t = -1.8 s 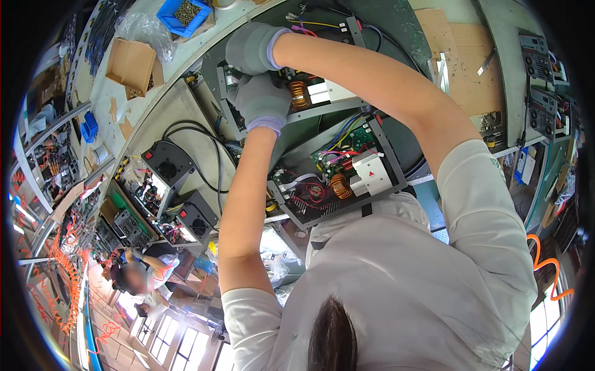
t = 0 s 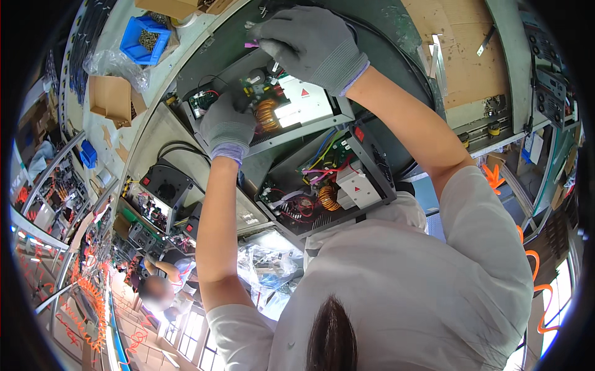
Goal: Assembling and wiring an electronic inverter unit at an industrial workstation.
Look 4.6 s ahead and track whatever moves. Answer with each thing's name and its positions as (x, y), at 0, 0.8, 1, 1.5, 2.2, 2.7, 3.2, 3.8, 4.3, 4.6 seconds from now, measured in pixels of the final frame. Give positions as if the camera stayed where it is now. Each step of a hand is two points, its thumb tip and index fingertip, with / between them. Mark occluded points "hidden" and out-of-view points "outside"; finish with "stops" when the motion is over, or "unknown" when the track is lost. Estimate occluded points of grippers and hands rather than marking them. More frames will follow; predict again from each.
open inverter chassis with copper coil: (268, 104) (268, 104) (268, 104) (268, 104) (268, 104) (268, 104) (268, 104) (269, 136) stops
red wire with pink connector: (255, 45) (253, 45) (252, 45) (252, 44) (255, 43) (249, 48) (255, 103) stops
left hand: (249, 108)/(237, 105) (249, 109)/(238, 101) (250, 112)/(237, 105) (248, 109)/(239, 101) (248, 108)/(236, 102) (250, 106)/(240, 92) (256, 49)/(245, 46) (256, 76)/(236, 72) (268, 79)/(254, 64) (258, 80)/(256, 66)
right hand: (266, 45)/(259, 37) (268, 43)/(260, 31) (267, 40)/(260, 31) (265, 39)/(262, 28) (270, 40)/(269, 31) (266, 51)/(263, 41) (295, 45)/(276, 45) (281, 74)/(273, 70) (276, 68)/(273, 65) (273, 75)/(268, 69)

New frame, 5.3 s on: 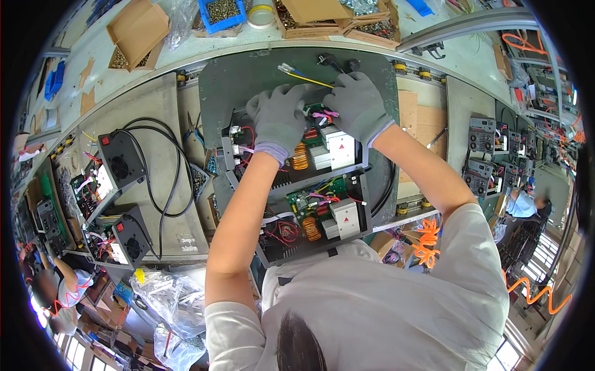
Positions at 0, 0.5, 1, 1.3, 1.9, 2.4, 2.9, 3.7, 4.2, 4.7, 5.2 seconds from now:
open inverter chassis with copper coil: (297, 152) (298, 151) (298, 151) (297, 152) (297, 151) (296, 153) (295, 148) (295, 148) (289, 127) stops
left hand: (294, 110)/(305, 89) (299, 110)/(307, 91) (301, 108)/(309, 91) (301, 107)/(308, 91) (301, 114)/(309, 93) (303, 115)/(311, 92) (306, 114)/(313, 90) (306, 105)/(310, 92) (290, 80)/(288, 75) (296, 59)/(290, 57) (301, 62)/(303, 56)
right hand: (335, 114)/(333, 106) (337, 113)/(336, 105) (337, 114)/(336, 106) (338, 113)/(339, 107) (338, 117)/(338, 109) (342, 115)/(340, 108) (341, 112)/(339, 106) (337, 108)/(337, 103) (323, 72)/(321, 69) (321, 65)/(325, 64) (314, 69)/(314, 65)

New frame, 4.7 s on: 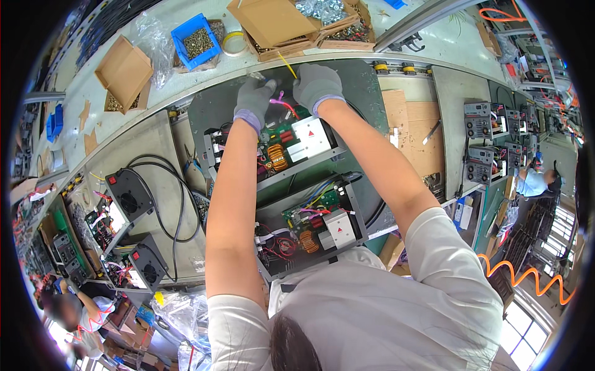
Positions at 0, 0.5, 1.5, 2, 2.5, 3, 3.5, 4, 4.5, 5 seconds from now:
blue wire with clear terminal: hidden hidden hidden hidden hidden (299, 106) (310, 109) (312, 109) (311, 107) hidden
left hand: (273, 81)/(268, 79) (276, 85)/(278, 78) (294, 99)/(291, 95) (298, 98)/(298, 94) (302, 103)/(300, 95) (295, 89)/(291, 79) (302, 96)/(299, 93) (304, 96)/(302, 93) (309, 97)/(308, 89) (297, 103)/(296, 100)
right hand: (298, 82)/(302, 81) (289, 90)/(290, 85) (325, 119)/(323, 105) (322, 116)/(322, 108) (304, 82)/(311, 73) (317, 98)/(325, 93) (323, 104)/(331, 101) (322, 104)/(331, 103) (324, 101)/(330, 102) (323, 102)/(330, 91)

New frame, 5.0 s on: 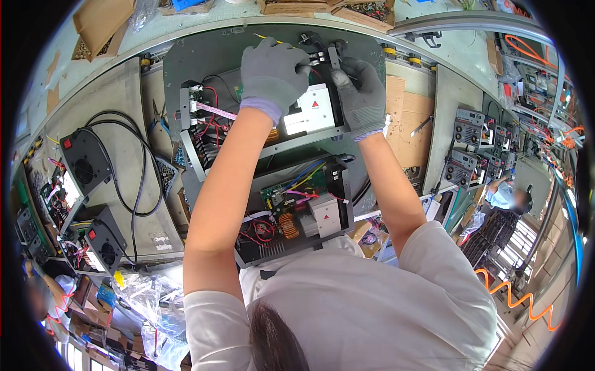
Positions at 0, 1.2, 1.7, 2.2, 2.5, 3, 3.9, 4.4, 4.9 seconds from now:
red wire with pink connector: (317, 75) (317, 75) (317, 75) (318, 63) (320, 62) (333, 58) (324, 57) (318, 58) (313, 58)
left hand: (301, 67)/(299, 62) (302, 64)/(295, 57) (249, 37)/(248, 34) (284, 64)/(280, 55) (296, 50)/(289, 48) (298, 54)/(295, 49) (296, 59)/(295, 55) (301, 68)/(304, 58) (296, 57)/(297, 51)
right hand: (334, 71)/(343, 62) (331, 72)/(337, 67) (323, 73)/(330, 64) (316, 74)/(326, 65) (326, 79)/(332, 70) (325, 80)/(331, 72) (325, 78)/(329, 71) (316, 65)/(321, 54) (324, 71)/(329, 65)

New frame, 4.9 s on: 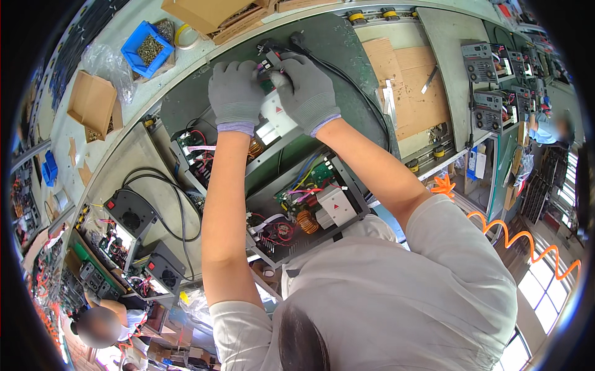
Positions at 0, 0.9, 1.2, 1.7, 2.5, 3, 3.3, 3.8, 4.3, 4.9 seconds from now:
metal bracket strip: hidden hidden hidden hidden hidden (376, 98) (397, 98) (353, 178) (206, 246) (240, 205)
metal bracket strip: hidden hidden hidden hidden hidden (381, 100) (405, 96) (358, 142) (381, 146) (379, 163)
left hand: (254, 72)/(252, 67) (265, 84)/(266, 69) (266, 88)/(265, 77) (256, 74)/(250, 69) (260, 93)/(252, 78) (245, 100)/(233, 90) (236, 120)/(225, 107) (370, 191)/(364, 173) (217, 242)/(218, 235) (243, 216)/(237, 211)
right hand: (275, 76)/(280, 66) (285, 77)/(294, 73) (281, 76)/(286, 67) (276, 90)/(289, 68) (368, 79)/(369, 74) (385, 119)/(390, 117) (395, 115)/(398, 117) (359, 182)/(359, 173) (369, 148)/(370, 139) (377, 149)/(386, 142)

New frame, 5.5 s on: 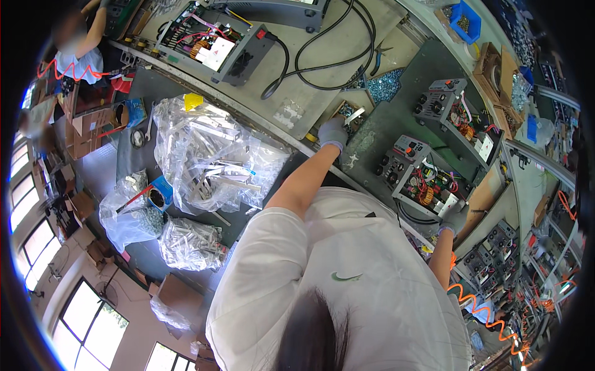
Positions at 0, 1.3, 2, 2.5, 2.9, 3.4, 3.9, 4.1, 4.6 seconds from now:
metal bracket strip: (352, 117) (394, 167) (422, 193) (439, 197) (404, 165) hidden hidden hidden hidden
left hand: (343, 129)/(342, 124) (422, 191)/(423, 174) (430, 216)/(425, 186) (436, 232)/(439, 193) (389, 197)/(393, 153) (390, 198)/(392, 155) (387, 196)/(390, 155) (387, 196)/(388, 153) (393, 201)/(391, 156)
right hand: (462, 200)/(462, 201) (419, 202)/(430, 196) (442, 210)/(442, 199) (460, 216)/(458, 195) (414, 179)/(412, 169) (389, 177)/(391, 173) (388, 177)/(386, 172) (388, 177)/(386, 172) (391, 180)/(392, 176)

